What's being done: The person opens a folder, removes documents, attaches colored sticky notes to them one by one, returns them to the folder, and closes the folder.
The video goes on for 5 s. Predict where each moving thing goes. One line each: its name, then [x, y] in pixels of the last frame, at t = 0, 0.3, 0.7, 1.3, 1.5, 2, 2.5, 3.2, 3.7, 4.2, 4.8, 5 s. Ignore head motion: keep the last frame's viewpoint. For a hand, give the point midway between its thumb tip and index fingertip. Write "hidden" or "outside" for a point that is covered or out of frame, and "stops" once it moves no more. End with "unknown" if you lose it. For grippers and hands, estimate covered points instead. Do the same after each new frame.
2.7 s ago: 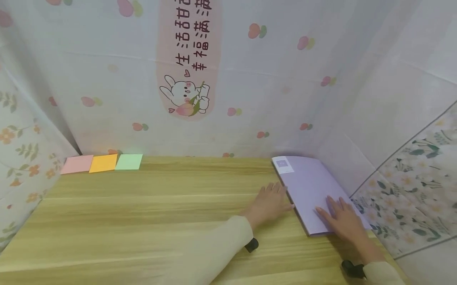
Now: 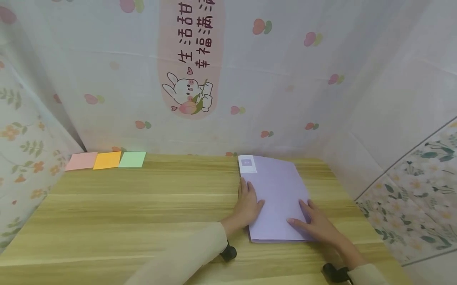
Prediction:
purple folder: [276, 197] [258, 196] [237, 194] [220, 193] [220, 193] [221, 192] [223, 192] [224, 191] [224, 192] [221, 190] [197, 201] [194, 200]
left hand: [258, 192] [242, 190] [219, 190] [202, 189] [216, 199] [229, 221] [229, 219] unknown
right hand: [298, 212] [282, 213] [259, 213] [243, 211] [245, 208] [258, 214] [264, 220] [260, 219] [260, 216] [263, 217] stops

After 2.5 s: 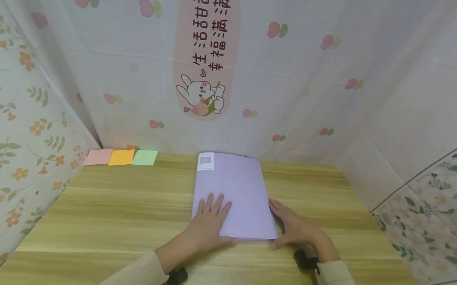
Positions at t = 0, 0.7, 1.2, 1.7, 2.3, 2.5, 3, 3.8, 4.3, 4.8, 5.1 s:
purple folder: [231, 195] [232, 193] [233, 194] [230, 193] [205, 201] [202, 200] [201, 200] [210, 206] [210, 207] [209, 209] [207, 211]
stack of printed documents: hidden hidden [237, 202] [237, 202] [237, 202] [237, 202] [237, 202] [251, 208] [252, 208] [250, 210] [248, 212]
right hand: [273, 225] [269, 225] [268, 221] [272, 223] [274, 224] [274, 224] [273, 225] [289, 231] stops

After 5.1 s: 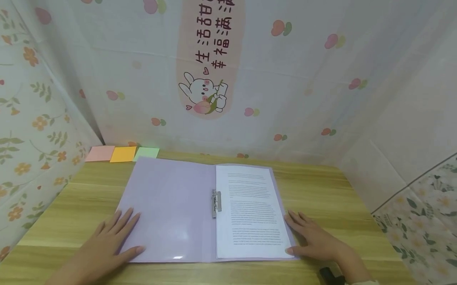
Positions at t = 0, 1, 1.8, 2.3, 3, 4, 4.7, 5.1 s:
left hand: [143, 232] [162, 225] [210, 229] [212, 231] unknown

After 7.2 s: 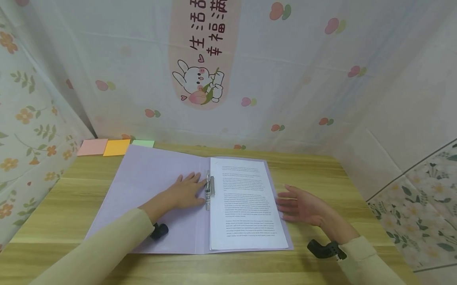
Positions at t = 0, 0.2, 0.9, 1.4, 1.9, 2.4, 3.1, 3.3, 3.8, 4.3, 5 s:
purple folder: [203, 202] [203, 202] [204, 202] [216, 202] [233, 203] [236, 203] [231, 203] [231, 203] [232, 203] [257, 203] [294, 200]
stack of printed documents: [243, 202] [243, 202] [247, 201] [264, 198] [278, 189] [287, 182] [265, 185] [255, 191] [224, 189] [196, 184] [183, 189]
left hand: [208, 191] [208, 191] [209, 190] [220, 191] [238, 192] [240, 191] [230, 178] [223, 180] [194, 176] [164, 173] [152, 180]
right hand: [284, 193] [284, 192] [278, 196] [297, 193] [314, 185] [321, 181] [299, 182] [291, 184] [272, 212] [285, 220] [330, 217]

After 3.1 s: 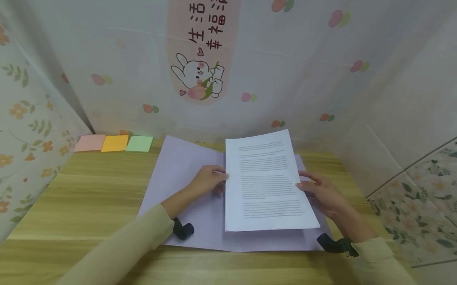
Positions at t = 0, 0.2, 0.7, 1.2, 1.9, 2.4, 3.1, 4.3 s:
purple folder: [231, 199] [231, 199] [232, 200] [257, 200] [294, 197] [301, 198] stops
stack of printed documents: [265, 182] [255, 188] [224, 186] [196, 181] [182, 185] [197, 197] [200, 198] [181, 189]
left hand: [230, 175] [223, 177] [194, 173] [163, 169] [151, 177] [166, 185] [170, 187] [150, 177]
right hand: [299, 178] [291, 181] [272, 209] [285, 216] [330, 214] [337, 213] [335, 204] [254, 215]

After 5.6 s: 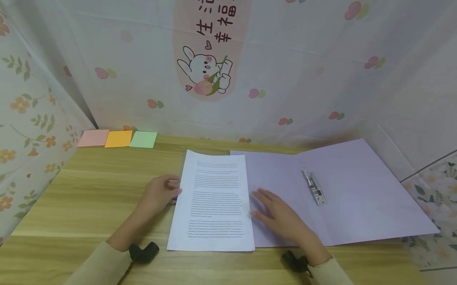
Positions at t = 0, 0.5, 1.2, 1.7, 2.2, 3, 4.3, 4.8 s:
green sticky note pad: [144, 139] [144, 139] [144, 139] [144, 139] [144, 139] [149, 137] [153, 142] [156, 143]
left hand: [182, 186] [182, 185] [180, 181] [157, 150] [145, 140] [146, 139] [151, 145] [151, 144]
right hand: [255, 203] [248, 195] [246, 192] [245, 190] [246, 186] [246, 191] stops

